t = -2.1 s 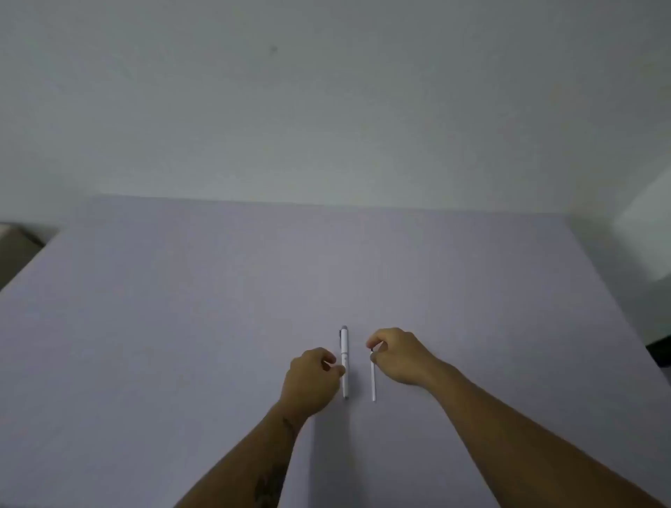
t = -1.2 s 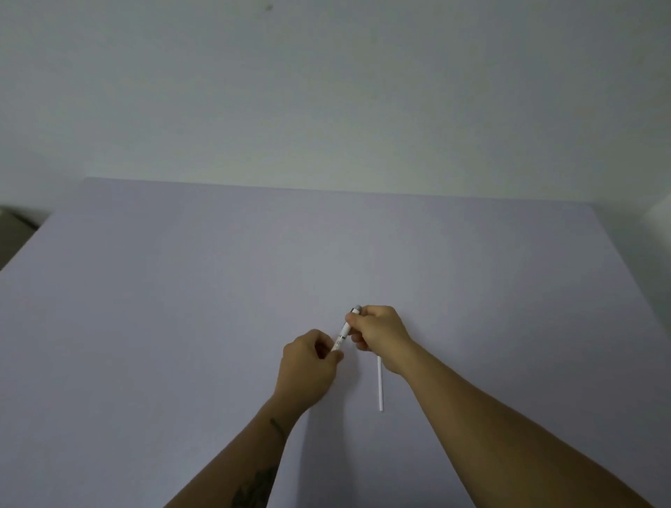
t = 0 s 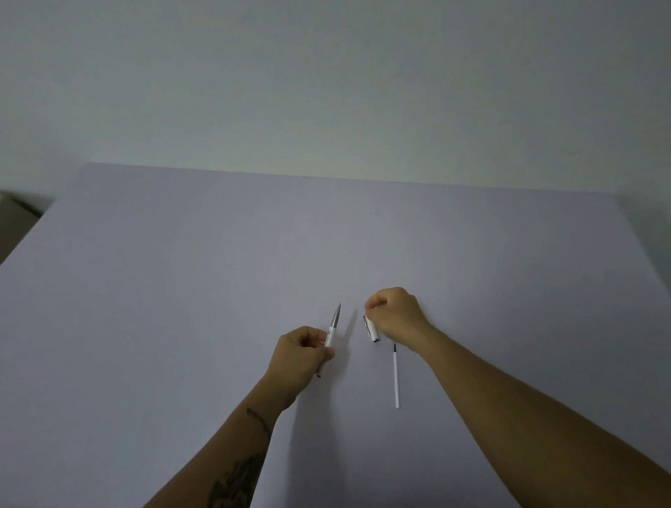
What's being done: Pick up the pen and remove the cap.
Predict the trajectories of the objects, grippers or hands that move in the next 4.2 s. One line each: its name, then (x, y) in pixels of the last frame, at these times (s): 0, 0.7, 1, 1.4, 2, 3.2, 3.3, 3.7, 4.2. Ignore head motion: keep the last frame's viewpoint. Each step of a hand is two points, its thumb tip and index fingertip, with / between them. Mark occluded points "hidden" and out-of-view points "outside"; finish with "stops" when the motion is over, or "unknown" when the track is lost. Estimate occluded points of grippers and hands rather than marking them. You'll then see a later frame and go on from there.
white pen barrel: (326, 349) (385, 352) (388, 350) (377, 364) (296, 362) (291, 364) (293, 366) (299, 373) (292, 381)
silver pen tip cone: (337, 315) (397, 317) (404, 317) (392, 321) (328, 325) (321, 321) (319, 322) (329, 330) (324, 337)
left hand: (330, 354)/(330, 347) (385, 348)/(394, 347) (383, 348)/(401, 350) (368, 360)/(389, 357) (293, 354)/(311, 353) (298, 348)/(309, 353) (299, 348)/(311, 352) (305, 355)/(315, 361) (301, 362)/(307, 370)
right hand: (373, 312)/(367, 313) (398, 309)/(393, 312) (404, 320)/(396, 320) (395, 324)/(385, 327) (323, 323)/(320, 330) (318, 323)/(313, 323) (319, 323)/(309, 321) (325, 326)/(318, 330) (324, 337)/(312, 336)

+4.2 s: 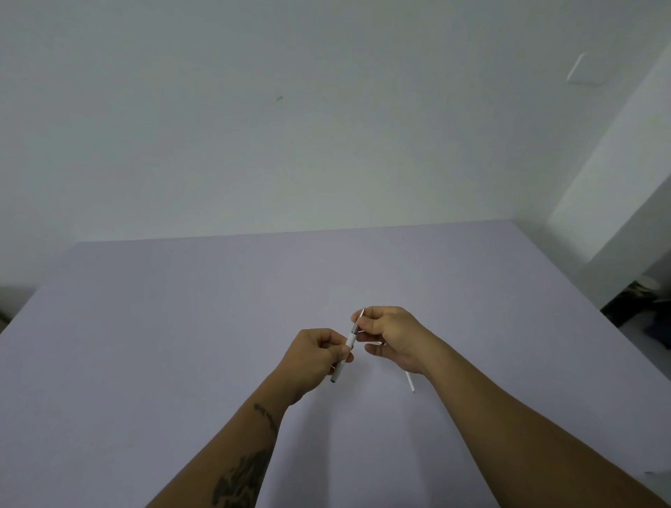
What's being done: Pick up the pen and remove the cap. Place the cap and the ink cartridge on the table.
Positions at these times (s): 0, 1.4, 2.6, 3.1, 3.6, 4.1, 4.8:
white pen barrel: (343, 357) (339, 354) (335, 350) (337, 348) (338, 350) (343, 348) (366, 348)
silver pen tip cone: (359, 320) (355, 319) (353, 316) (356, 315) (359, 316) (373, 303) (388, 314)
clear ink refill with dark and yellow band: hidden hidden hidden hidden hidden (359, 321) (378, 327)
left hand: (344, 345)/(351, 350) (340, 346)/(345, 349) (338, 340)/(345, 344) (337, 337)/(350, 341) (339, 340)/(349, 344) (345, 339)/(353, 343) (372, 342)/(370, 344)
right hand: (359, 321)/(350, 322) (357, 323)/(346, 320) (355, 319)/(343, 316) (358, 320)/(345, 317) (361, 316)/(351, 316) (377, 300)/(368, 299) (381, 318)/(379, 325)

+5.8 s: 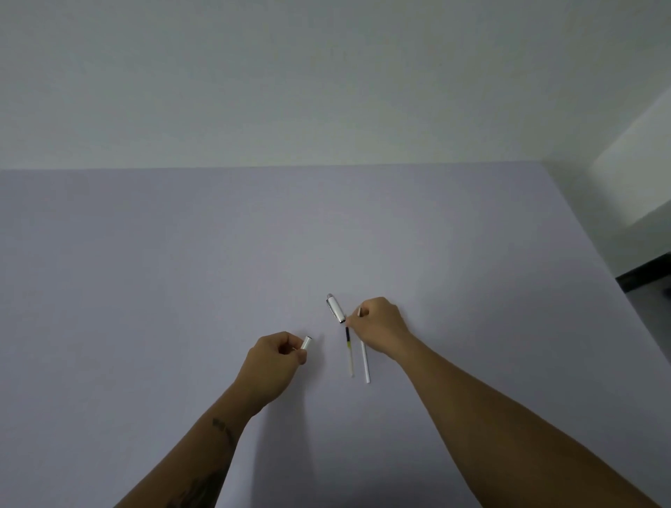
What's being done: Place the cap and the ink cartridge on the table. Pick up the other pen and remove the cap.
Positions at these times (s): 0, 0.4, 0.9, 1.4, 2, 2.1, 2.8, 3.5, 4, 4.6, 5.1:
white pen barrel: (304, 346) (304, 350) (303, 351) (286, 365) (280, 359) (281, 359) (312, 359) (313, 352) (308, 356) (314, 352) (313, 351)
silver pen tip cone: (360, 312) (356, 292) (355, 302) (355, 302) (355, 302) (355, 302) (355, 302) (355, 302) (354, 288) (329, 286) (326, 290)
white ink refill: (365, 358) (365, 358) (365, 358) (370, 357) (320, 307) (320, 306) (326, 318) (310, 308) (307, 312) (314, 311) (315, 311)
left hand: (301, 355)/(305, 358) (302, 357)/(303, 360) (301, 359)/(302, 361) (284, 374)/(282, 375) (276, 362)/(293, 364) (274, 361)/(292, 365) (315, 356)/(318, 354) (310, 346)/(320, 345) (306, 350)/(314, 350) (312, 348)/(320, 344) (312, 343)/(320, 339)
right hand: (350, 321)/(360, 330) (357, 301)/(369, 295) (376, 311)/(381, 314) (365, 352)/(369, 351) (327, 306)/(318, 314) (324, 304)/(317, 312) (331, 313)/(325, 315) (364, 300)/(369, 303) (352, 297)/(360, 297) (333, 281)/(326, 284) (331, 286)/(324, 287)

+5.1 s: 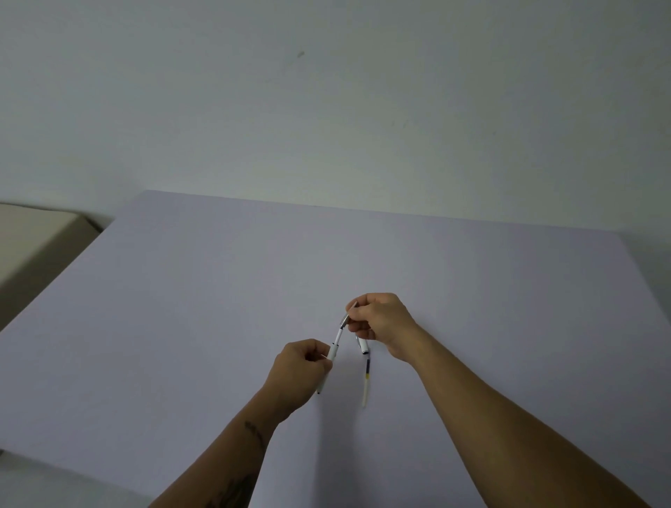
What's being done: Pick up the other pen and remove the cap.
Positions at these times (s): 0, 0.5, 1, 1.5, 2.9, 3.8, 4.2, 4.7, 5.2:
white pen barrel: (327, 368) (325, 353) (323, 363) (323, 372) (320, 362) (296, 354) (304, 347) stops
silver pen tip cone: (348, 316) (343, 325) (341, 331) (340, 341) (336, 324) (315, 323) (322, 315) stops
left hand: (327, 361)/(335, 359) (323, 352)/(337, 350) (323, 359)/(337, 356) (327, 367)/(331, 365) (322, 355)/(328, 355) (298, 352)/(304, 348) (306, 343)/(311, 339) stops
right hand: (354, 313)/(346, 313) (347, 323)/(341, 325) (343, 322)/(338, 320) (333, 333)/(347, 339) (326, 323)/(333, 331) (314, 320)/(310, 326) (317, 308)/(327, 320) (316, 307)/(323, 319) (322, 312)/(315, 313)

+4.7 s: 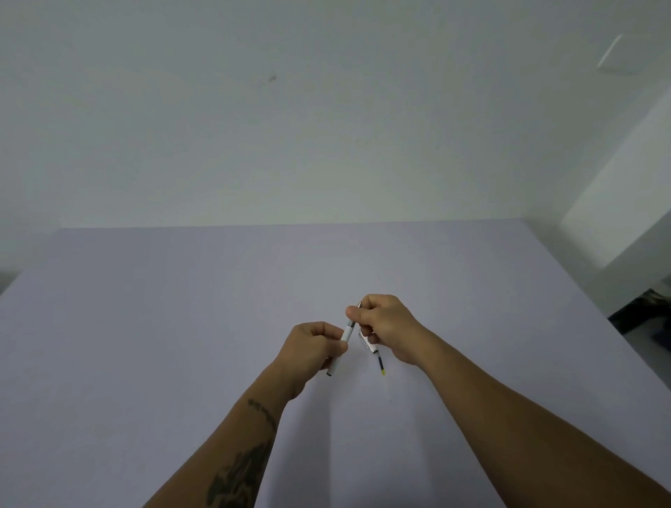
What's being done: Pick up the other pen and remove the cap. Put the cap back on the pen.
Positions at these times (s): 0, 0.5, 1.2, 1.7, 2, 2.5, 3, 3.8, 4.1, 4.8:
white pen barrel: (340, 350) (339, 352) (340, 351) (342, 352) (343, 349) (335, 348) (336, 345) (336, 337) (326, 357) (325, 358)
white pen cap with clip: (369, 341) (369, 341) (369, 341) (369, 341) (369, 341) (369, 341) (369, 341) (369, 341) (369, 341) (356, 314)
silver pen tip cone: (354, 315) (356, 316) (356, 315) (359, 317) (359, 315) (353, 314) (353, 316) (349, 312) (334, 326) (335, 327)
left hand: (342, 347)/(346, 343) (344, 347)/(346, 344) (343, 347)/(347, 343) (346, 348)/(349, 345) (346, 343)/(350, 341) (341, 343)/(343, 339) (341, 341)/(343, 338) (337, 339)/(340, 337) (326, 353)/(331, 354) (327, 354)/(332, 351)
right hand: (346, 311)/(357, 321) (354, 315)/(347, 317) (350, 314)/(347, 321) (350, 316)/(355, 324) (351, 315)/(356, 325) (350, 315)/(343, 319) (345, 314)/(344, 320) (356, 313)/(356, 316) (380, 335)/(380, 338) (357, 313)/(354, 309)

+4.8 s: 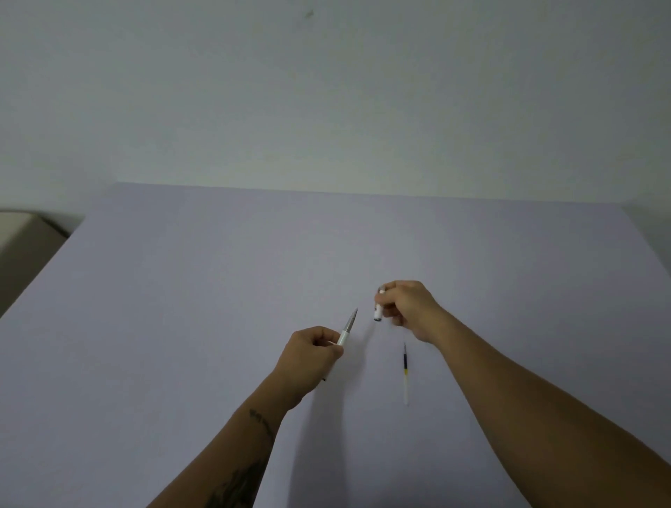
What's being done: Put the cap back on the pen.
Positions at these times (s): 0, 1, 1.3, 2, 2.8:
white pen barrel: (335, 352) (347, 331) (355, 329) (376, 356) (375, 418)
white pen cap with clip: (380, 306) (373, 301) (381, 299) (386, 307) (372, 368)
left hand: (339, 348)/(345, 345) (346, 335)/(347, 330) (356, 333)/(355, 326) (340, 348)/(337, 324) (330, 390)/(317, 348)
right hand: (381, 306)/(378, 301) (378, 297)/(371, 298) (382, 299)/(375, 300) (386, 327)/(382, 313) (371, 385)/(378, 370)

